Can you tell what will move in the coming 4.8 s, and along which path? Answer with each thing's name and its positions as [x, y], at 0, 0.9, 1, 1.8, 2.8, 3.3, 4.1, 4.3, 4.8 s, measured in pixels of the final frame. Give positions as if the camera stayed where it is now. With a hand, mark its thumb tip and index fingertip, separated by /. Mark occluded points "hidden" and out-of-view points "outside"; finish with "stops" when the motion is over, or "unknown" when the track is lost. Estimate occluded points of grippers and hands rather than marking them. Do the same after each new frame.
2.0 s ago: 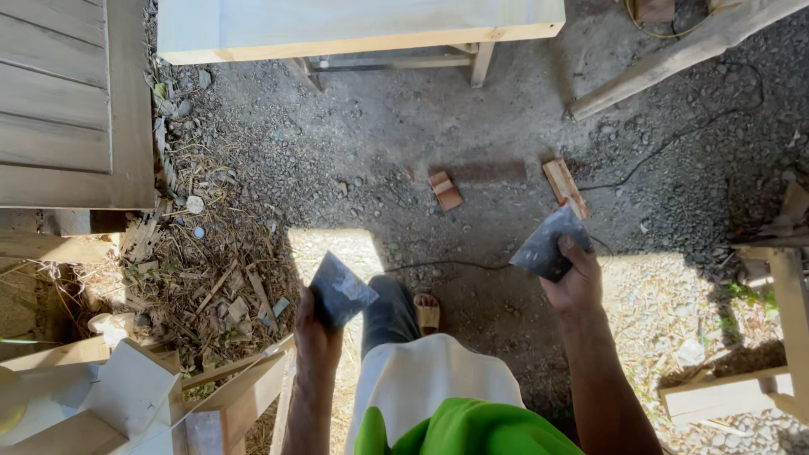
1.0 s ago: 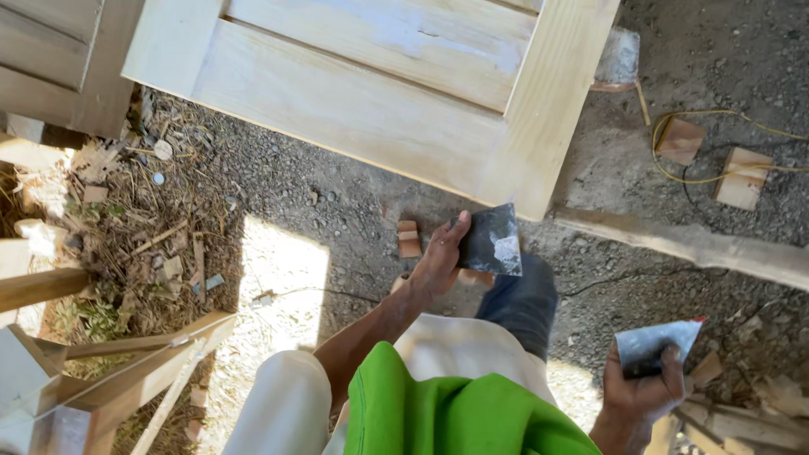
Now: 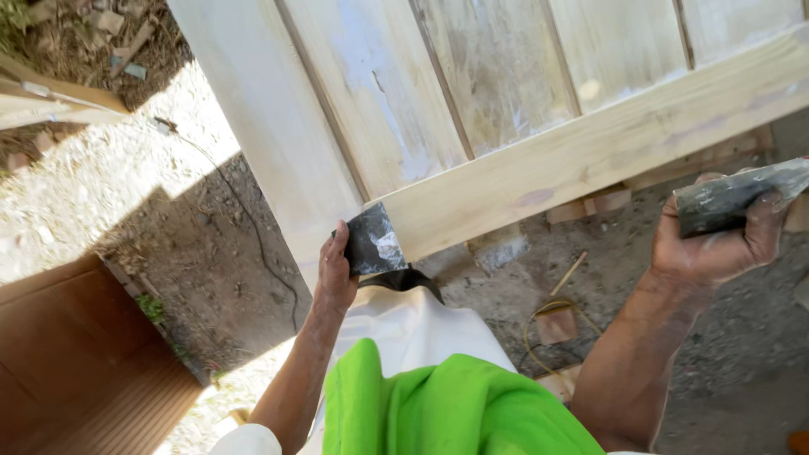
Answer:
black metal putty scraper: [372, 241] [469, 56] [467, 58] [484, 47] [542, 47] [510, 50] [511, 52] [516, 51] [500, 39]
gray speckled metal putty scraper: [736, 200] outside outside [766, 46] outside outside outside outside outside
left hand: [341, 227]/[363, 231] [451, 34]/[417, 25] [448, 24]/[413, 16] [463, 13]/[459, 27] [509, 55]/[527, 48] [485, 52]/[503, 44] [482, 51]/[497, 44] [484, 50]/[500, 40] [480, 40]/[492, 32]
right hand: [764, 212]/[745, 205] outside outside [793, 27]/[785, 14] outside outside/[565, 7] [555, 5]/[542, 10] [561, 4]/[553, 7] outside

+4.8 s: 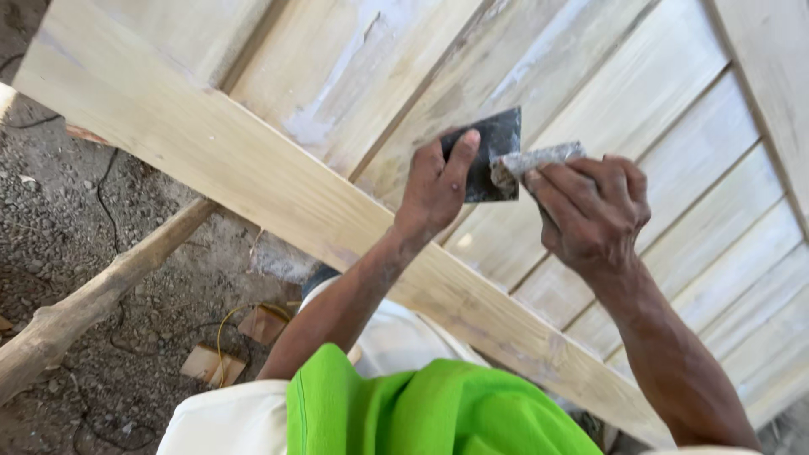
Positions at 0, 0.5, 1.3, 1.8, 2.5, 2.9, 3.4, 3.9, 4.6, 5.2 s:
black metal putty scraper: [484, 157] [508, 151] [528, 154] [523, 157] [543, 184] [491, 153] [525, 175] [493, 192] [467, 162] [430, 143]
gray speckled metal putty scraper: [544, 163] [564, 174] [609, 187] [587, 194] [608, 226] [564, 223] [547, 214] [605, 255] [557, 182] [523, 151]
left hand: [476, 138]/[487, 144] [481, 121]/[497, 126] [496, 132]/[513, 136] [494, 135]/[511, 141] [513, 154]/[530, 162] [454, 131]/[466, 148] [512, 175]/[519, 159] [467, 161]/[484, 170] [449, 147]/[470, 155] [415, 140]/[432, 146]
right hand: [537, 190]/[532, 182] [548, 198]/[568, 178] [631, 232]/[632, 189] [590, 224]/[601, 193] [606, 260]/[624, 223] [590, 220]/[590, 204] [560, 211]/[564, 193] [603, 247]/[615, 249] [545, 212]/[540, 212] [504, 191]/[497, 191]

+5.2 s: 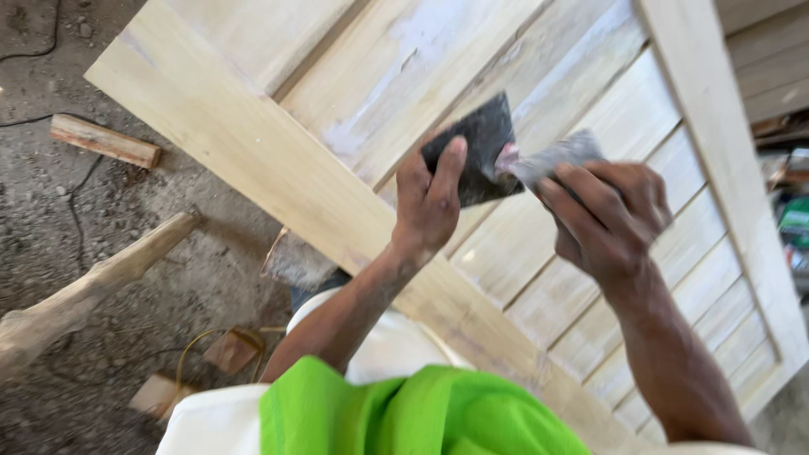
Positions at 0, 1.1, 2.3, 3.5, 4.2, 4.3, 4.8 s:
black metal putty scraper: [477, 153] [488, 145] [481, 156] [495, 190] [474, 157] [461, 154] [485, 146]
gray speckled metal putty scraper: [560, 161] [541, 142] [528, 165] [628, 191] [524, 196] [545, 192] [525, 187]
left hand: [466, 148]/[475, 156] [480, 144]/[485, 132] [467, 134]/[476, 138] [485, 174]/[490, 177] [457, 139]/[460, 137] [446, 130]/[454, 133] [477, 143]/[477, 135]
right hand: [540, 194]/[537, 192] [540, 171]/[535, 163] [524, 185]/[530, 180] [630, 192]/[645, 179] [522, 201]/[527, 185] [549, 187]/[552, 177] [540, 181]/[544, 170]

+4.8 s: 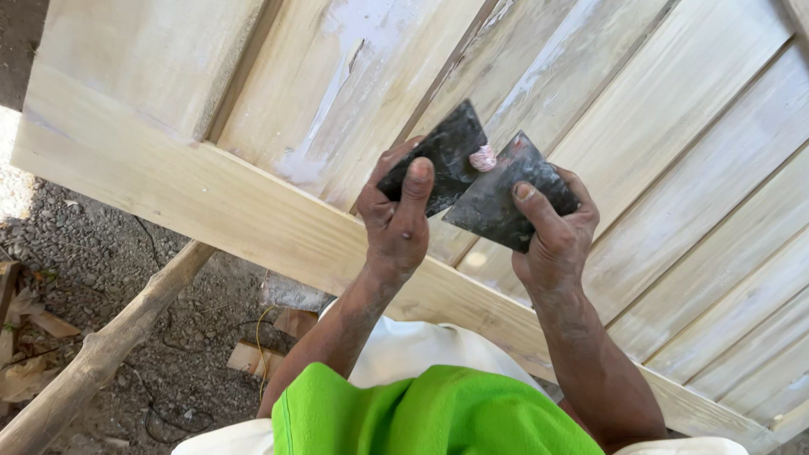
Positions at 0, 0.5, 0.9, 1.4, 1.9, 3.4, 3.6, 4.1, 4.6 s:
black metal putty scraper: [439, 161] [462, 169] [455, 157] [419, 137] [452, 141] [171, 149] [166, 137] [160, 146] [167, 145]
gray speckled metal putty scraper: [509, 196] [570, 215] [573, 169] [529, 154] [524, 175] [396, 32] [407, 38] [408, 34] [411, 74]
left hand: [423, 164]/[429, 144] [440, 146]/[453, 143] [419, 136]/[434, 141] [399, 136]/[415, 135] [412, 120]/[432, 122] [129, 166]/[144, 152] [124, 163]/[143, 153] [142, 174]/[152, 156] [122, 163]/[135, 148]
right hand: [526, 189]/[536, 166] [575, 225]/[594, 213] [558, 194]/[559, 198] [508, 193]/[497, 194] [515, 191]/[536, 169] [406, 65]/[386, 68] [417, 73]/[394, 72] [418, 77]/[393, 73] [416, 114]/[394, 105]

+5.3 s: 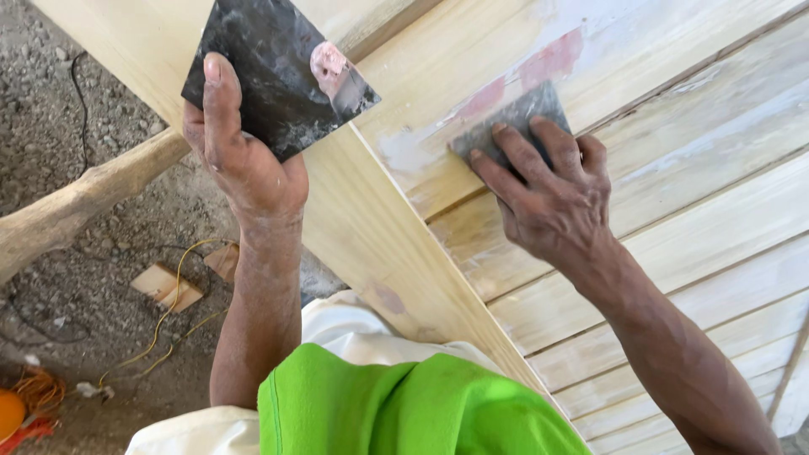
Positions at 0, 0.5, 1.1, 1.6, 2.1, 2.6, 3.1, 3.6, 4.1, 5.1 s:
black metal putty scraper: [276, 73] [281, 63] [329, 109] [355, 117] [255, 81] [258, 64] [267, 52] [265, 65] [312, 122] [758, 49]
gray speckled metal putty scraper: [512, 130] [499, 149] [465, 194] [444, 183] [488, 126] [505, 126] [546, 131] [422, 163] [538, 235] outside
left hand: [213, 74]/[231, 52] [220, 70]/[237, 43] [293, 112]/[316, 120] [327, 125]/[350, 116] [207, 69]/[236, 65] [213, 56]/[247, 64] [214, 46]/[244, 50] [229, 68]/[246, 46] [287, 124]/[311, 100] [778, 41]/[740, 44]
right hand: [503, 172]/[482, 156] [497, 192]/[479, 165] [476, 221]/[452, 192] [446, 233]/[415, 215] [488, 170]/[455, 157] [510, 175]/[470, 155] [542, 186]/[509, 151] [426, 201]/[418, 156] [534, 249]/[546, 216] [771, 200]/[796, 189]

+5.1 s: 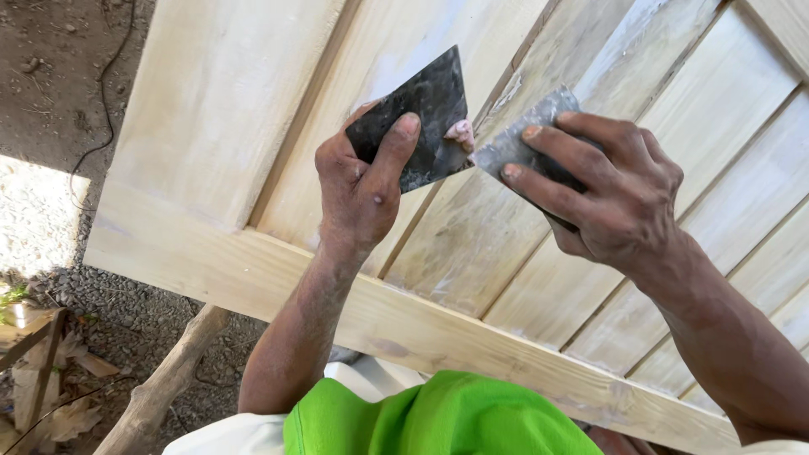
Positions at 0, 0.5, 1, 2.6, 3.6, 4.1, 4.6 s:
black metal putty scraper: [417, 121] outside outside outside [458, 301] [489, 289] [386, 299]
gray speckled metal putty scraper: [533, 145] outside outside outside [547, 307] [588, 293] [566, 164]
left hand: [410, 121]/[417, 117] outside outside/[256, 2] outside [439, 293]/[444, 281] [485, 293]/[484, 264] [369, 304]/[375, 304]
right hand: [530, 180]/[513, 177] outside outside outside [548, 323]/[533, 314] [574, 313]/[559, 322] [579, 181]/[549, 188]

